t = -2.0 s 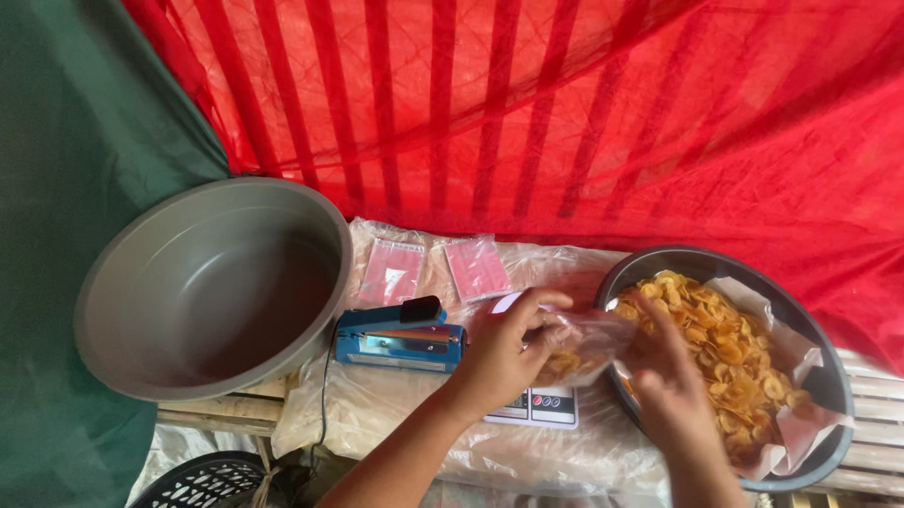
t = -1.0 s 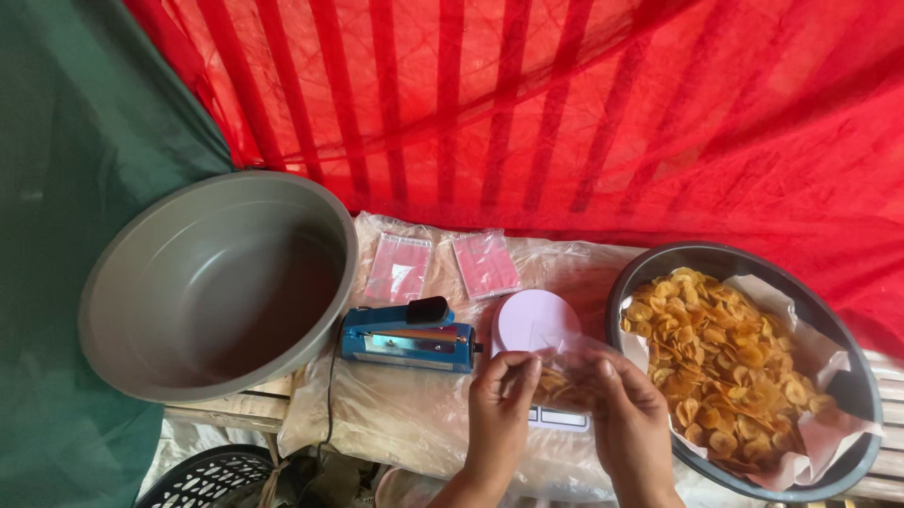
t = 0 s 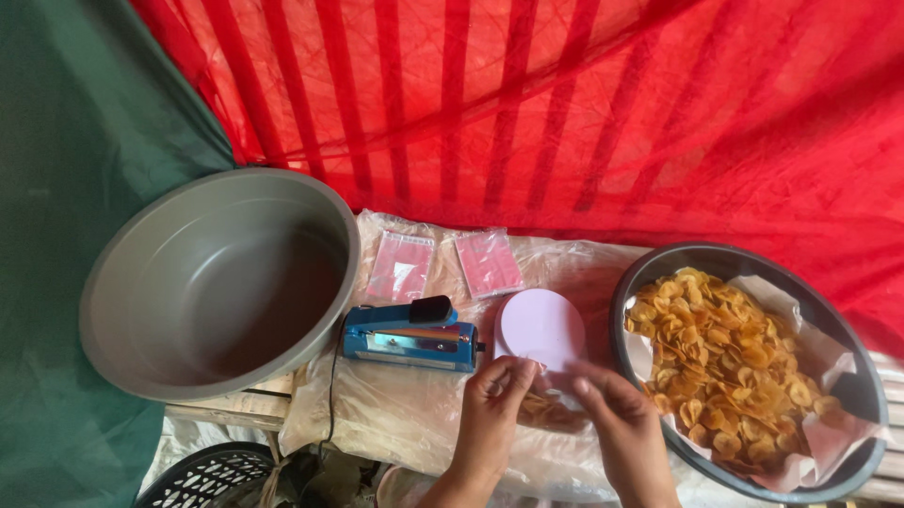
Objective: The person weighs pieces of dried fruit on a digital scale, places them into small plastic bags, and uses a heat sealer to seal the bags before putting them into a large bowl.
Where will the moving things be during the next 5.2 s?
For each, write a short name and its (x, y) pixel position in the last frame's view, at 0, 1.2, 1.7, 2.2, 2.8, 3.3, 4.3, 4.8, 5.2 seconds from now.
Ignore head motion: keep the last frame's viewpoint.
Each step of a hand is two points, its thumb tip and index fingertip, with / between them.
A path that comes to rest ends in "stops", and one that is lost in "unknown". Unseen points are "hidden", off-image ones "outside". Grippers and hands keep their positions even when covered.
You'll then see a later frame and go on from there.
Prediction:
small clear bag of dried fruit chips: (552, 398) (549, 366) (547, 369) (546, 367) (559, 381) (560, 378) (553, 392) (540, 390) (535, 379)
left hand: (530, 364)/(540, 367) (523, 330)/(537, 329) (517, 329)/(533, 333) (523, 342)/(528, 326) (536, 345)/(553, 347) (536, 343)/(540, 346) (532, 353)/(541, 352) (518, 352)/(526, 360) (485, 356)/(506, 353)
right hand: (590, 381)/(575, 362) (586, 336)/(574, 344) (576, 359)/(569, 351) (576, 379)/(571, 375) (594, 356)/(573, 349) (606, 356)/(584, 347) (582, 370)/(598, 332) (576, 368)/(564, 356) (584, 363)/(571, 358)

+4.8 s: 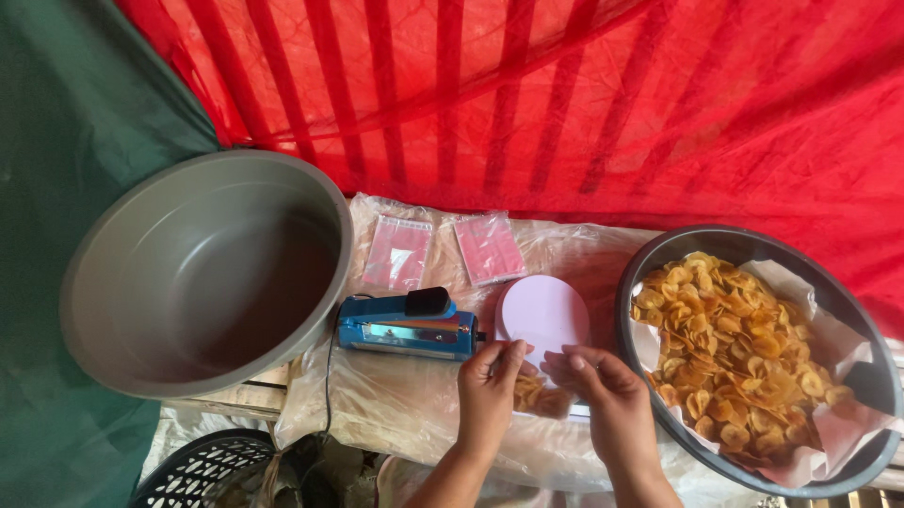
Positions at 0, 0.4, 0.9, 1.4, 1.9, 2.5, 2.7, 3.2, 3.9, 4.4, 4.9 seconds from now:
small clear bag of dried fruit chips: (544, 385) (539, 374) (554, 364) (549, 374) (537, 379) (524, 395) (523, 383) (487, 389) (432, 359) (416, 352) (410, 354)
left hand: (521, 346)/(530, 354) (487, 350)/(509, 347) (503, 355)/(505, 349) (523, 365)/(523, 355) (508, 356)/(511, 357) (477, 356)/(485, 361) (460, 358)/(479, 342) (473, 403)/(472, 384) (409, 363)/(411, 359) (391, 352)/(391, 350) (389, 349)/(389, 348)
right hand: (582, 362)/(570, 350) (590, 358)/(577, 352) (601, 356)/(587, 348) (591, 359)/(577, 352) (576, 363)/(563, 355) (563, 364)/(549, 360) (565, 359)/(551, 357) (526, 347)/(508, 349) (469, 302)/(458, 271) (446, 333)/(430, 311) (468, 344)/(436, 314)

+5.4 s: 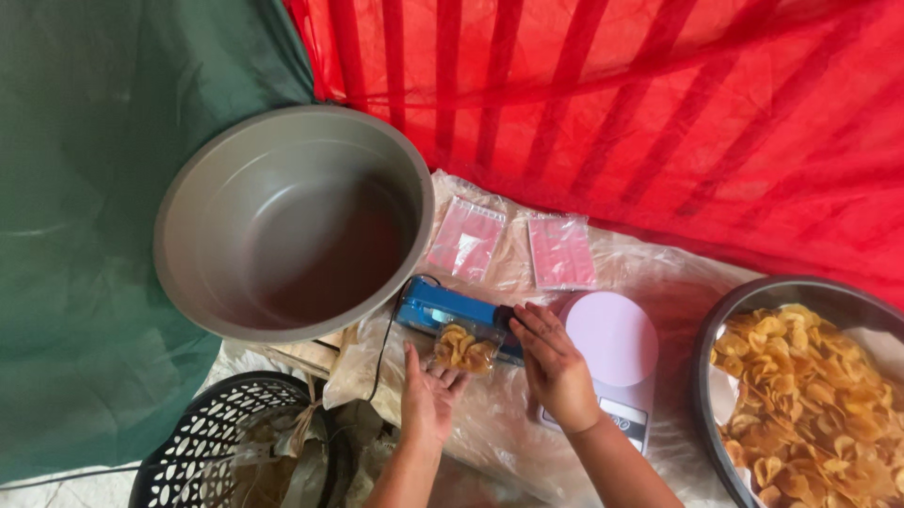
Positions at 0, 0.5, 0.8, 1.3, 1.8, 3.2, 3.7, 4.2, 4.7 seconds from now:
small clear bag of dried fruit chips: (466, 346) (467, 352) (467, 354) (467, 349) (466, 352) (467, 374) (467, 349) (467, 351) (481, 355)
left hand: (407, 347)/(444, 340) (428, 363)/(455, 347) (433, 362)/(456, 349) (461, 364)/(457, 350) (464, 359)/(452, 348) (469, 384)/(462, 365) (465, 360)/(457, 345) (465, 356)/(459, 341) (477, 366)/(470, 342)
right hand: (525, 342)/(513, 319) (527, 349)/(515, 327) (526, 350)/(515, 330) (528, 348)/(516, 326) (518, 337)/(507, 312) (579, 332)/(570, 311) (511, 331)/(497, 307) (512, 334)/(496, 307) (506, 328)/(488, 301)

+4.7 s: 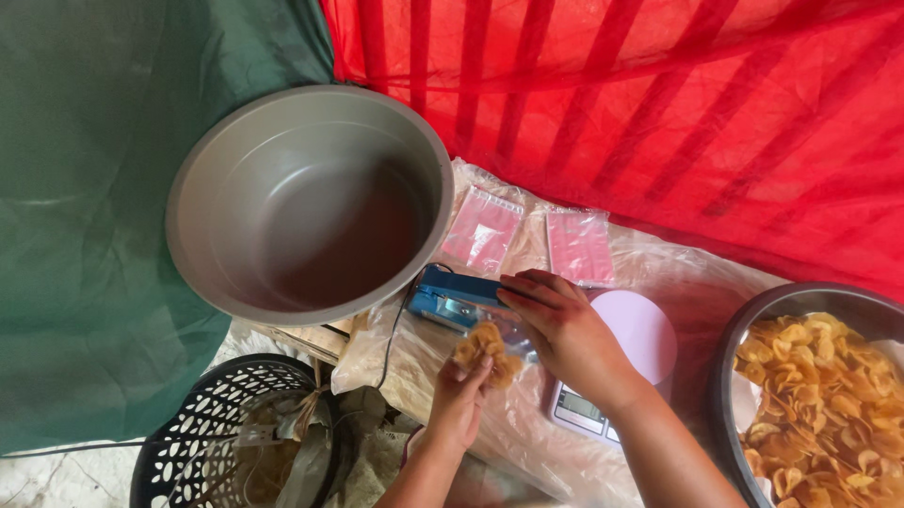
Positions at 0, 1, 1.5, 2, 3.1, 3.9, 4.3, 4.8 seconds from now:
small clear bag of dried fruit chips: (490, 350) (479, 344) (473, 348) (475, 351) (472, 353) (489, 371) (550, 399) (548, 426)
left hand: (486, 361)/(479, 336) (478, 352)/(473, 338) (461, 356)/(462, 342) (446, 360)/(461, 343) (461, 363)/(458, 350) (479, 386)/(477, 372) (528, 432)/(508, 393) (531, 427)/(529, 402)
right hand: (520, 323)/(503, 294) (537, 340)/(514, 306) (526, 337)/(510, 313) (527, 337)/(514, 315) (526, 342)/(513, 317) (564, 369)/(579, 328) (548, 432)/(547, 396) (544, 438)/(541, 415)

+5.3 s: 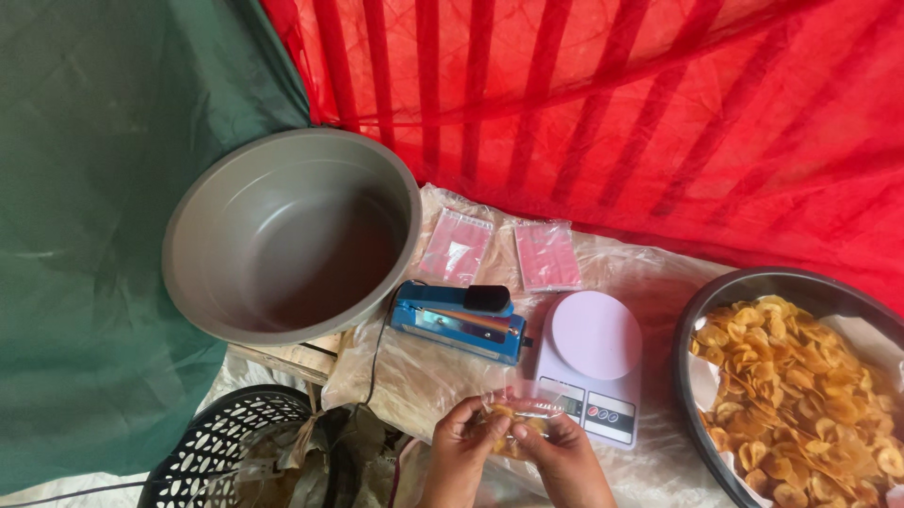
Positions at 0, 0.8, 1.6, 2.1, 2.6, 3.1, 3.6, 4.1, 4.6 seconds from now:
small clear bag of dried fruit chips: (517, 421) (355, 240) stops
small empty clear plastic bag: hidden hidden hidden hidden hidden (596, 323) (606, 390) (574, 379) (586, 365)
left hand: (505, 418)/(505, 396) (399, 316)/(383, 284) (511, 402)/(514, 386) (518, 411)/(523, 395) (529, 410)/(533, 395) (538, 365)/(541, 343) (565, 381)/(590, 383) (561, 369)/(555, 375) (575, 366)/(562, 368)
right hand: (518, 430)/(513, 405) (561, 307)/(548, 296) (543, 278)/(536, 276) (544, 287)/(540, 278) (543, 287)/(536, 279) (603, 324)/(599, 322) (627, 362)/(620, 361) (573, 389)/(596, 363) (605, 379)/(599, 359)

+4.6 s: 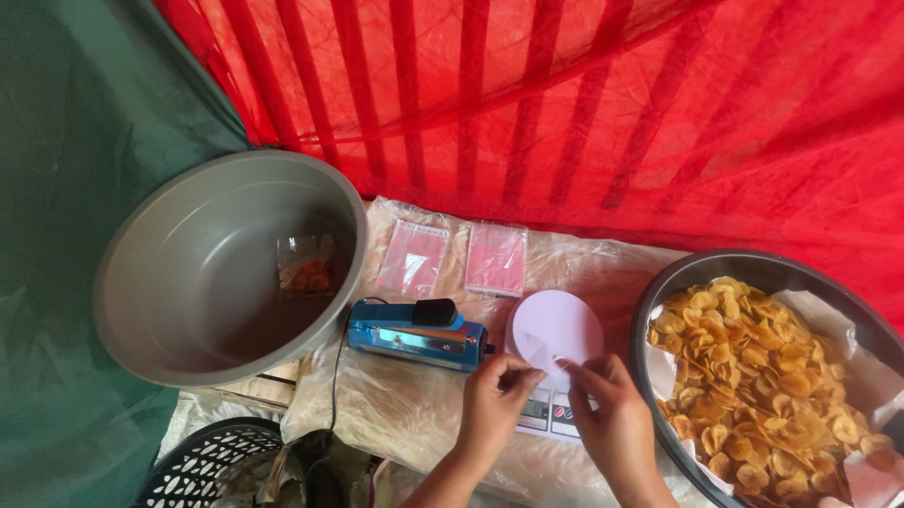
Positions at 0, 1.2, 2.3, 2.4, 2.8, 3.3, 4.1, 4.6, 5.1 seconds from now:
small empty clear plastic bag: (552, 373) (563, 337) (570, 346) (574, 332) (595, 335) (593, 337) (591, 331) (602, 338) (598, 345)
handful of dried fruit chips: hidden hidden (767, 358) (775, 342) (750, 339) (611, 338) (623, 321) (630, 325) (605, 318)
left hand: (541, 374)/(530, 378) (543, 354)/(558, 322) (554, 356)/(568, 333) (561, 356)/(575, 330) (581, 363)/(603, 321) (585, 337)/(590, 305) (575, 328)/(589, 296) (591, 341)/(596, 301) (587, 337)/(587, 307)
right hand: (572, 386)/(564, 366) (689, 373)/(704, 323) (755, 373)/(771, 350) (774, 363)/(786, 349) (747, 356)/(760, 335) (618, 347)/(617, 333) (636, 332)/(627, 310) (635, 330)/(626, 313) (619, 323)/(606, 305)

